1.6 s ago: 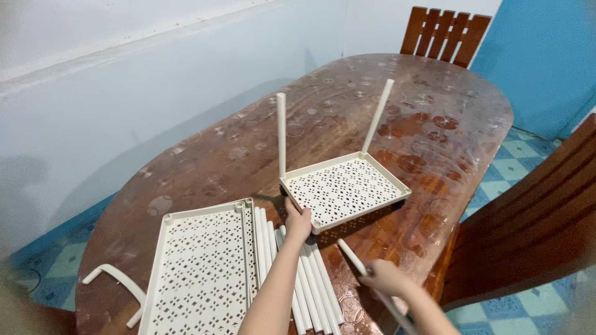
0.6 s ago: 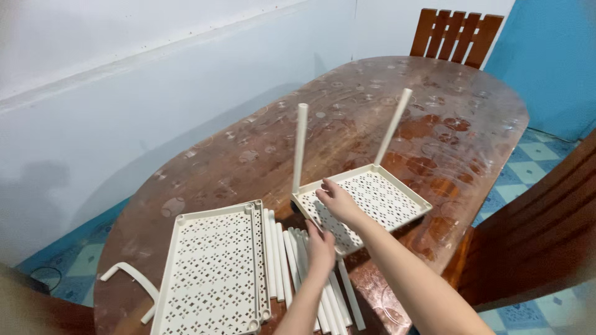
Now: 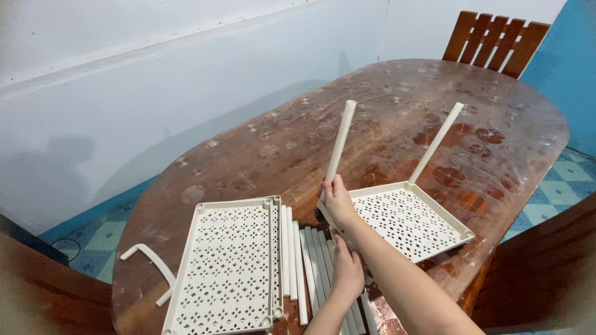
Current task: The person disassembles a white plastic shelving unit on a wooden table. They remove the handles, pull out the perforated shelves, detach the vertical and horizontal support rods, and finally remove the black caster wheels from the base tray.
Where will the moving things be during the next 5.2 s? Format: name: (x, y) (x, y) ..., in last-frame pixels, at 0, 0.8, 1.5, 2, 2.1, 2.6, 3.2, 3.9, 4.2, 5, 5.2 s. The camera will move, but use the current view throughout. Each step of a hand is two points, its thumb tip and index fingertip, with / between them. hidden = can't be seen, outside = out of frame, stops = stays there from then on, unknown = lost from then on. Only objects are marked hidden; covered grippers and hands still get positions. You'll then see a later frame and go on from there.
white perforated base tray: (399, 223) (410, 220) (394, 221) (419, 231) (436, 239) (433, 230) (394, 216) (350, 191) (340, 202) (342, 246) (338, 251)
white plastic rod: (339, 151) (370, 141) (355, 145) (381, 146) (374, 148) (379, 155) (383, 96) (378, 272) (364, 296) stops
white plastic rod: (436, 143) (453, 136) (470, 143) (503, 138) (542, 143) (533, 132) (476, 110) (412, 70) (405, 82) (424, 111) (429, 122)
black caster wheel: hidden hidden (339, 276) (353, 285) (357, 292) (360, 287) (339, 274) (309, 265) hidden hidden hidden
left hand: (354, 249)/(334, 233) (378, 249)/(349, 224) (333, 201)/(326, 197) (347, 221)/(332, 199) (351, 227)/(340, 205) (352, 193)/(355, 190) (323, 208)/(318, 196) (280, 200)/(275, 191) (265, 212)/(260, 201) (267, 241)/(266, 228) (266, 245)/(261, 229)
right hand: (325, 181)/(325, 185) (338, 157)/(348, 174) (324, 155)/(327, 169) (346, 152)/(353, 174) (342, 159)/(358, 175) (344, 157)/(342, 169) (355, 147)/(357, 155) (373, 271)/(387, 251) (439, 226)/(450, 215) (399, 145)/(397, 141) (397, 131)/(390, 150)

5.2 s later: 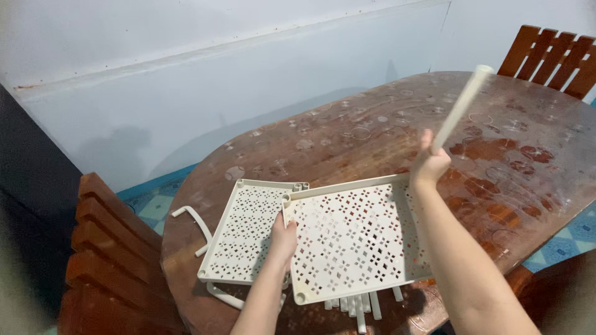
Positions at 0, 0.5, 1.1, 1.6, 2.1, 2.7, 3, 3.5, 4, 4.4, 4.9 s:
white perforated base tray: (359, 239) (327, 232) (291, 230) (311, 221) (310, 225) (305, 226) (296, 249) (287, 249) (255, 268) (266, 276) (270, 299)
white plastic rod: (453, 120) (425, 134) (386, 263) (377, 265) stops
black caster wheel: hidden hidden hidden hidden hidden (380, 195) (378, 218) (378, 217) (353, 219) (369, 236) (365, 264)
left hand: (294, 223)/(291, 210) (255, 230)/(254, 220) (222, 246)/(222, 236) (227, 264)/(225, 253) (222, 290)/(221, 278) (217, 300)/(214, 285) (207, 324)/(203, 305) outside/(181, 316) outside outside outside
right hand: (429, 134)/(420, 151) (418, 153)/(412, 163) (374, 252)/(383, 236) (372, 229)/(370, 223) (308, 324)/outside outside outside outside outside outside outside

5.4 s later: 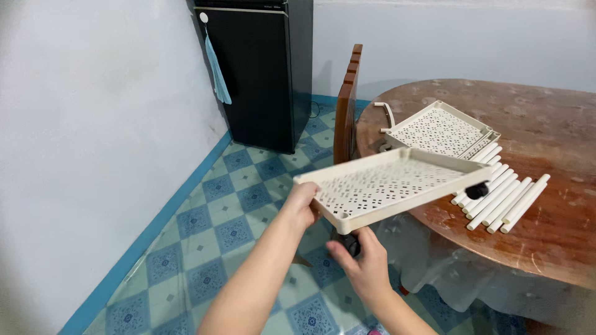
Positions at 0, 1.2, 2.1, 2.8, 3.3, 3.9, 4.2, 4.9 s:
white perforated base tray: (389, 184) (278, 251) (289, 256) (295, 244) (302, 238) (319, 249) (321, 253) (305, 255)
black caster wheel: (348, 244) (309, 270) (344, 250) (342, 263) (344, 258) (354, 272) (367, 274) (369, 250)
black caster wheel: (477, 191) (323, 236) hidden hidden (356, 212) hidden hidden hidden
left hand: (317, 188)/(323, 180) (297, 273)/(288, 237) (323, 244)/(330, 229) (323, 248)/(330, 226) (323, 247)/(332, 222) (327, 259)/(337, 232) (339, 259)/(349, 233) (349, 251)/(350, 225)
right hand: (331, 242)/(345, 230) (315, 254)/(306, 259) (336, 242)/(345, 242) (334, 247)/(335, 258) (342, 241)/(338, 252) (371, 238)/(358, 242) (362, 253)/(354, 225) (358, 245)/(375, 248)

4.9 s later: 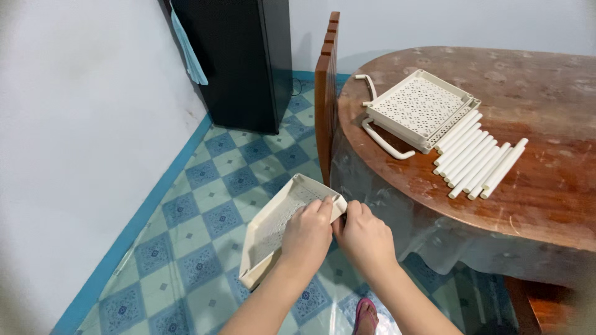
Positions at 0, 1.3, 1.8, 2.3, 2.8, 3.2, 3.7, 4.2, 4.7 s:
white perforated base tray: (284, 228) (333, 196) (440, 178) (505, 129) (559, 127) (542, 152) outside outside outside
black caster wheel: (343, 220) (427, 219) (519, 212) (530, 205) (551, 202) (552, 198) (554, 192) stops
black caster wheel: hidden (385, 188) (513, 161) outside outside outside outside outside outside
left hand: (328, 223)/(328, 198) (359, 185)/(363, 152) (390, 210)/(421, 166) (493, 195)/(536, 183) (522, 186)/(564, 182) (501, 181)/(532, 180) (503, 129)/(522, 107) (590, 167)/outside outside
right hand: (336, 217)/(353, 219) (405, 198)/(387, 207) (491, 216)/(504, 210) (498, 212)/(511, 210) (512, 212)/(527, 202) outside outside outside outside

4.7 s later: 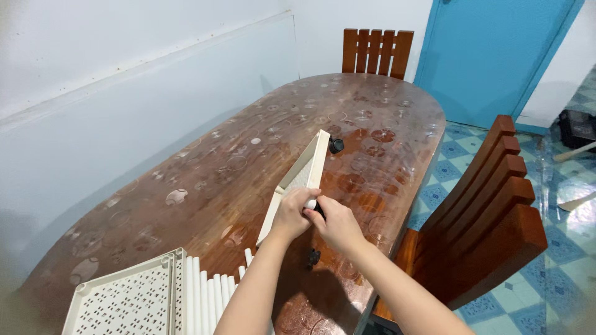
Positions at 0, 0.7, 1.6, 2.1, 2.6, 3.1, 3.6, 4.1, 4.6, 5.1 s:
white perforated base tray: (300, 184) (294, 187) (286, 202) (244, 194) (260, 189) (280, 187) (289, 182) (250, 181) (261, 166) (250, 179)
black caster wheel: (319, 209) (322, 222) (308, 228) (315, 291) (295, 224) (289, 205) (293, 197) (302, 198) (304, 210) (309, 206)
left hand: (310, 207)/(317, 192) (310, 222)/(316, 192) (303, 224)/(318, 197) (264, 205)/(275, 178) (264, 210)/(278, 173) (281, 194)/(276, 153) (285, 193)/(283, 150) (275, 197)/(287, 145) (280, 203)/(297, 149) (283, 206)/(298, 159)
right hand: (307, 212)/(315, 206) (314, 225)/(313, 231) (305, 230)/(312, 226) (300, 278)/(306, 293) (286, 229)/(287, 222) (286, 215)/(285, 201) (293, 208)/(290, 192) (292, 210)/(303, 196) (308, 191)/(293, 200) (294, 208)/(292, 208)

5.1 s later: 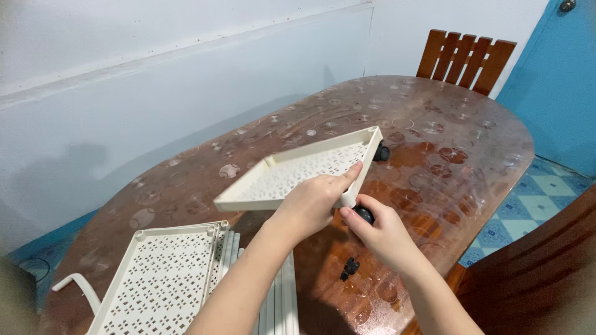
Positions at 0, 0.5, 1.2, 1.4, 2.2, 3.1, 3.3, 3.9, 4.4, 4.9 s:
white perforated base tray: (305, 172) (320, 180) (324, 173) (322, 170) (322, 190) (334, 167) (336, 170) (300, 169) (288, 177) (292, 168)
black caster wheel: (362, 216) (362, 222) (390, 232) (387, 240) (339, 292) (348, 289) stops
small black caster socket plug: hidden hidden (298, 170) (296, 172) (286, 170) (342, 185) (347, 190) (357, 186) (356, 221) (355, 242)
left hand: (332, 208)/(361, 163) (334, 214)/(366, 165) (307, 180)/(308, 127) (305, 180)/(306, 127) (304, 186)/(298, 136) (336, 194)/(330, 140) (333, 196)/(337, 141) (345, 191)/(338, 143) (343, 191)/(343, 154) (317, 189)/(323, 146)
right hand: (345, 213)/(342, 212) (350, 214)/(356, 214) (398, 223)/(379, 216) (396, 232)/(377, 225) (331, 298)/(332, 290) (337, 193)/(345, 174) (341, 193)/(352, 176) (349, 193)/(354, 169) (351, 193)/(352, 179) (355, 243)/(350, 236)

